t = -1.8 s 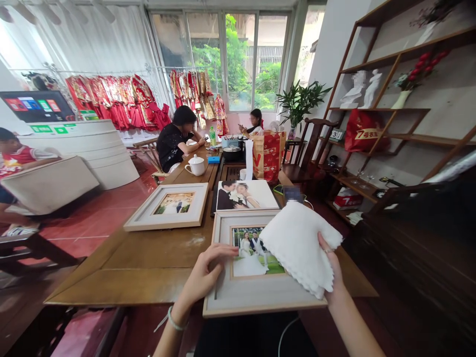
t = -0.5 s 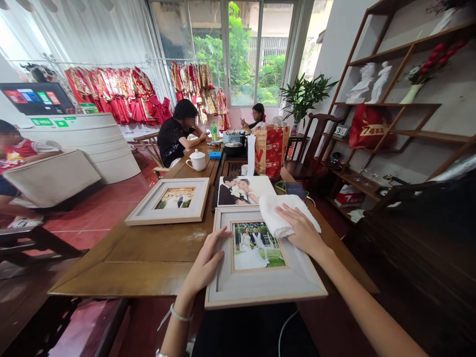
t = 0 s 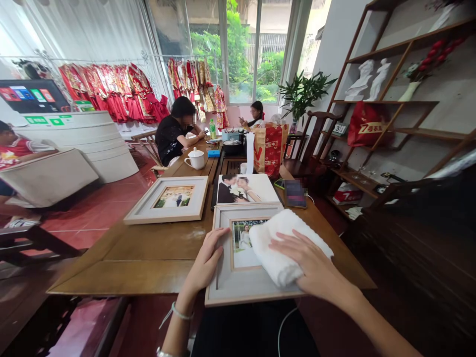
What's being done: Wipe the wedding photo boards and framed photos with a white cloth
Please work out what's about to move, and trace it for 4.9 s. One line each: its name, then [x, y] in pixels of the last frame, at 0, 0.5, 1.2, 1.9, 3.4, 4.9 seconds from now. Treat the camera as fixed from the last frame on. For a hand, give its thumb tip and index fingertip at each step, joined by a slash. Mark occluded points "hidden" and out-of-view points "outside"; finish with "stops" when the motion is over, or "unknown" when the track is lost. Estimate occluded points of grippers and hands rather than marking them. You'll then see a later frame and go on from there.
white cloth: [290, 246] [294, 248] [282, 291] [271, 230] [294, 261] [259, 290]
left hand: [221, 246]/[230, 231] [221, 250]/[229, 230] [222, 248]/[228, 228] [223, 247]/[229, 229] [221, 253]/[237, 239] [224, 244]/[234, 232]
right hand: [301, 274]/[269, 248] [300, 265]/[272, 245] [320, 331]/[257, 296] [281, 251]/[249, 231] [306, 283]/[265, 273] [290, 325]/[230, 319]

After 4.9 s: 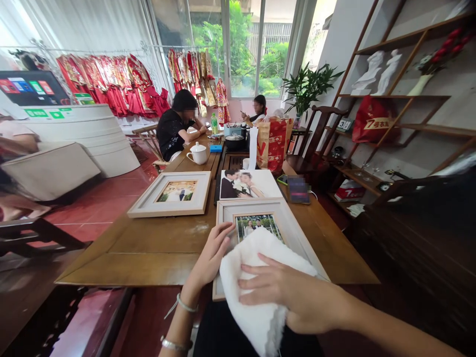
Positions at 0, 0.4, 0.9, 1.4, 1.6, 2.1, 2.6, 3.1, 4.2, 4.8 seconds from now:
white cloth: [265, 284] [305, 227] [283, 227] [297, 218] [292, 204] [318, 295] [295, 267] [298, 227] [303, 249] [276, 242]
right hand: [296, 318]/[237, 311] [311, 247]/[282, 225] [293, 251]/[258, 233] [305, 236]/[279, 217] [293, 217]/[276, 200] [358, 328]/[298, 303] [305, 300]/[263, 267] [306, 248]/[275, 226] [320, 279]/[280, 251] [291, 271]/[256, 248]

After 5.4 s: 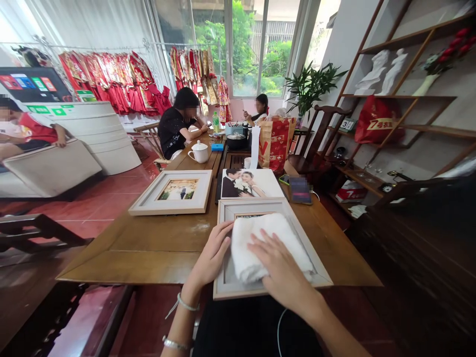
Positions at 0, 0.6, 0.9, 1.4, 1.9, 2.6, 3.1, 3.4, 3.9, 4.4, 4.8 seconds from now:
white cloth: [269, 246] [294, 216] [256, 204] [279, 208] [267, 280] [293, 203] [294, 273] [304, 238] [293, 222] [295, 283] [311, 226]
left hand: [229, 237]/[238, 226] [227, 241]/[241, 233] [227, 240]/[242, 235] [229, 239]/[242, 237] [229, 236]/[239, 229] [229, 243]/[242, 232] stops
right hand: [273, 276]/[245, 247] [299, 234]/[277, 216] [262, 219]/[241, 205] [281, 223]/[261, 211] [287, 330]/[232, 305] [291, 217]/[275, 195] [322, 308]/[262, 279] [321, 268]/[278, 240] [297, 246]/[267, 224] [304, 313]/[267, 278] [316, 245]/[289, 221]

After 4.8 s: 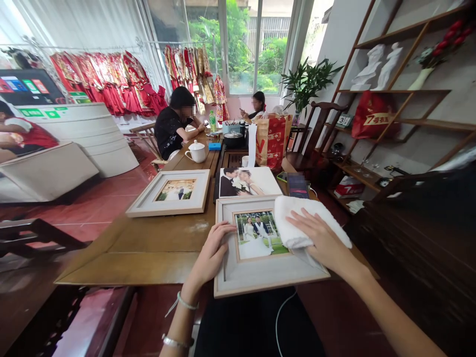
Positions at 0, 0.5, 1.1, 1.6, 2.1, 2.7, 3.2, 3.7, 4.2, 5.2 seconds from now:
white cloth: [308, 222] [282, 286] [285, 226] [302, 219] [279, 206] [307, 224] [303, 230] [308, 249] [282, 215] [262, 286]
left hand: [224, 244]/[239, 232] [225, 243]/[238, 232] [225, 244]/[239, 232] [225, 244]/[237, 229] [225, 243]/[237, 229] [225, 243]/[236, 228] [224, 246]/[239, 229] [229, 235]/[239, 224] [227, 235]/[239, 225] [226, 238]/[237, 224]
right hand: [313, 241]/[286, 218] [292, 313]/[258, 292] [293, 249]/[265, 229] [316, 240]/[286, 219] [284, 224]/[260, 207] [320, 250]/[285, 224] [316, 257]/[284, 231] [327, 279]/[286, 251] [290, 238]/[259, 219] [274, 326]/[233, 297]

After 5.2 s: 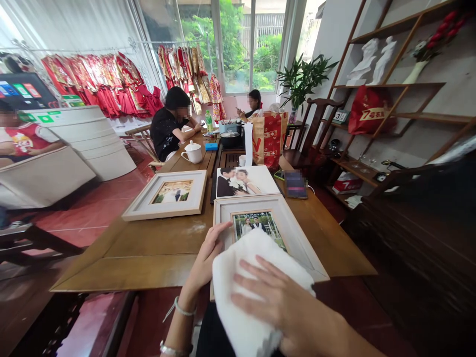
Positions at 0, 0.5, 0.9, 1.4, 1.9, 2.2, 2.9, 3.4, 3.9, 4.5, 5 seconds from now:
white cloth: [258, 288] [302, 240] [266, 209] [315, 257] [282, 249] [312, 287] [251, 292] [304, 247] [249, 204] [257, 208] [279, 222]
left hand: [222, 240]/[232, 225] [222, 242]/[232, 226] [223, 241]/[231, 224] [221, 241]/[229, 223] [222, 238]/[233, 226] [222, 238]/[232, 226] [214, 233]/[231, 225] [222, 249]/[232, 226] [220, 249]/[231, 227] [220, 251]/[234, 229] [224, 246]/[233, 227]
right hand: [271, 327]/[229, 299] [321, 266]/[279, 244] [273, 228]/[249, 213] [343, 281]/[292, 264] [299, 278]/[256, 255] [349, 310]/[297, 301] [242, 334]/[213, 300] [304, 275]/[269, 254] [251, 217]/[231, 206] [261, 222]/[240, 217] [279, 243]/[257, 226]

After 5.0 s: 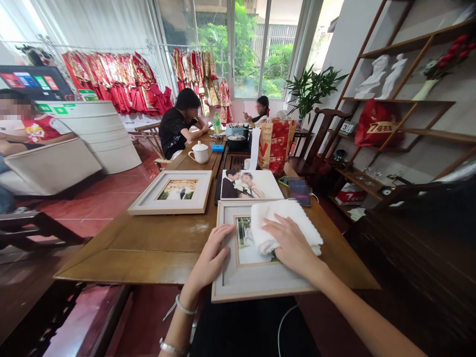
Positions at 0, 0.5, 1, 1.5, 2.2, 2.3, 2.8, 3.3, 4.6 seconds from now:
white cloth: [284, 227] [317, 295] [291, 209] [309, 285] [297, 276] [299, 294] [292, 211] [274, 280] [299, 218]
right hand: [284, 248]/[261, 230] [351, 336]/[286, 308] [287, 223]/[273, 205] [334, 316]/[287, 289] [322, 311]/[271, 280] [329, 325]/[276, 297] [306, 225]/[288, 208] [309, 302]/[254, 278] [310, 239]/[282, 217]

